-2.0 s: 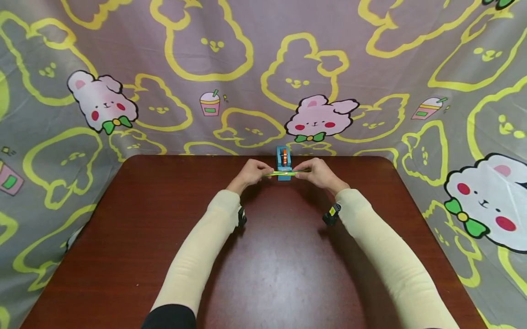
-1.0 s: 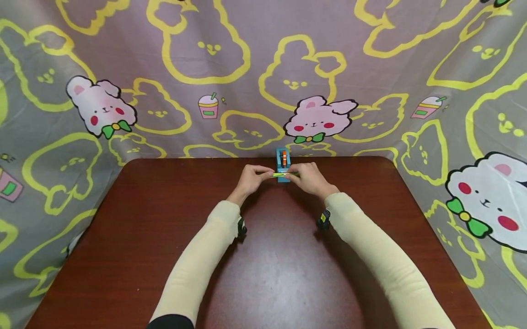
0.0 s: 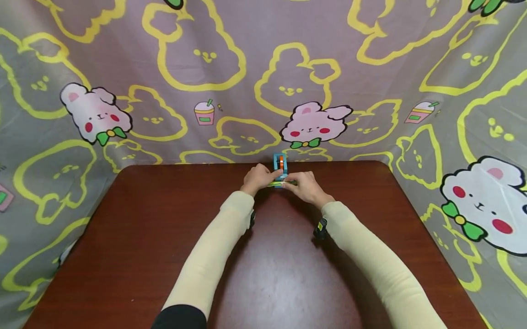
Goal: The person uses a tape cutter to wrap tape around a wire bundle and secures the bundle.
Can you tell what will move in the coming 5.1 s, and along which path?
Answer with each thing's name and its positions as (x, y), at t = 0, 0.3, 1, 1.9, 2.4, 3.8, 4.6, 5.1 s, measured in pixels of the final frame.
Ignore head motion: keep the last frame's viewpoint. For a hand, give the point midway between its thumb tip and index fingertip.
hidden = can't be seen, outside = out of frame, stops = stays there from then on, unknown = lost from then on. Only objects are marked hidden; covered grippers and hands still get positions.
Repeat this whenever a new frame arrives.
left hand: (276, 178) (277, 180) (278, 178) (278, 178) (277, 178) (275, 181) (271, 193) (272, 194)

